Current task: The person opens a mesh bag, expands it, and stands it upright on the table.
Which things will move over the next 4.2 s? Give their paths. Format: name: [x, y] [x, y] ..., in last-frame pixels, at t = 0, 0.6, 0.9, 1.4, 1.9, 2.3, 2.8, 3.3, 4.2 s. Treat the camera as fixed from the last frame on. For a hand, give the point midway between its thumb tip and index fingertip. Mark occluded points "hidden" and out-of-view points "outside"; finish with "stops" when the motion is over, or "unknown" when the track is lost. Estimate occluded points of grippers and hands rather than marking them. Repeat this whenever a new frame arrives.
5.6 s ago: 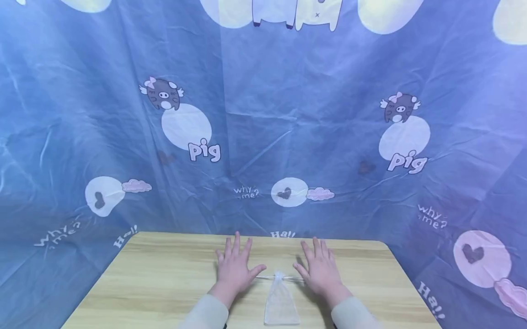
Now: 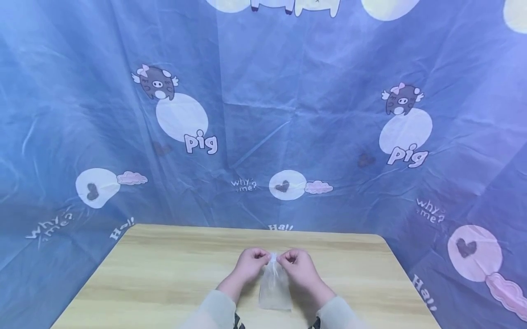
right hand: [283, 263] [284, 263] [286, 264] [287, 264] [289, 263] [289, 261] [288, 259] [290, 260] [297, 257]

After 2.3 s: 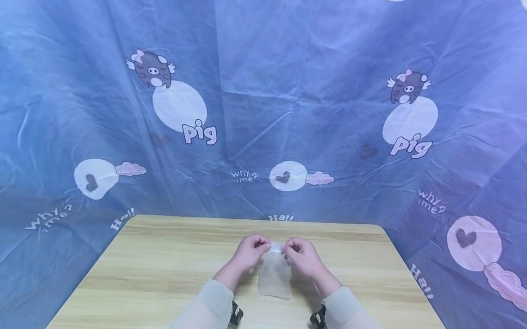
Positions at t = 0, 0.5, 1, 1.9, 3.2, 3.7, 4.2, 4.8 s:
left hand: [275, 249] [276, 247] [273, 249] [273, 250] [279, 252] [272, 248] [265, 245] [278, 255]

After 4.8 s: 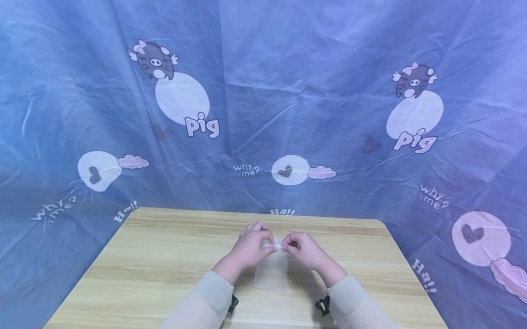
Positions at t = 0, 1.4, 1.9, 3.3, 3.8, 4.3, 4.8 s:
white mesh drawstring bag: [272, 266] [270, 272] [273, 276] [274, 263] [277, 260] [278, 250] [279, 248]
left hand: [280, 250] [277, 252] [275, 254] [275, 245] [277, 249] [275, 244] [273, 238]
right hand: [288, 251] [288, 261] [291, 262] [291, 246] [293, 246] [290, 246] [286, 254]

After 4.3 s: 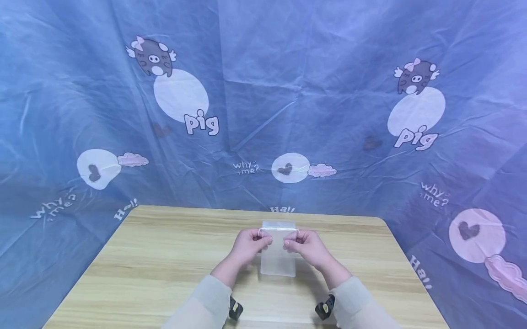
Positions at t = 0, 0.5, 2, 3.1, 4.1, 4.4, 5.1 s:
left hand: [276, 242] [274, 237] [286, 246] [280, 239] [287, 243] [283, 241] [275, 234]
right hand: [290, 245] [286, 253] [294, 235] [284, 243] [289, 244] [289, 244] [295, 242]

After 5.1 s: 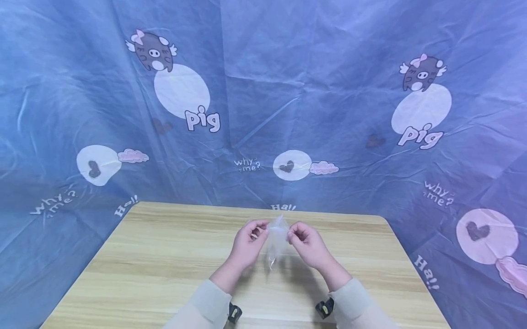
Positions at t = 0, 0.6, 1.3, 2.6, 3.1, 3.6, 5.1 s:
white mesh drawstring bag: [276, 243] [277, 244] [274, 243] [279, 219] [275, 214] [277, 215] [279, 211]

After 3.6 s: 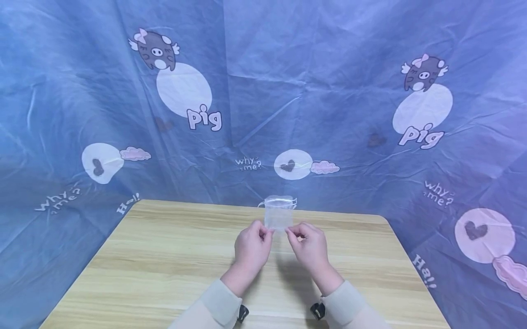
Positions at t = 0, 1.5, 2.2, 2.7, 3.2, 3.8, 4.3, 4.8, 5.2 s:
white mesh drawstring bag: [278, 214] [280, 210] [279, 213] [276, 217] [278, 216] [276, 216] [276, 220] [284, 233] [283, 237]
right hand: [294, 233] [294, 231] [294, 232] [296, 231] [297, 231] [296, 231] [294, 233] [302, 215] [299, 221]

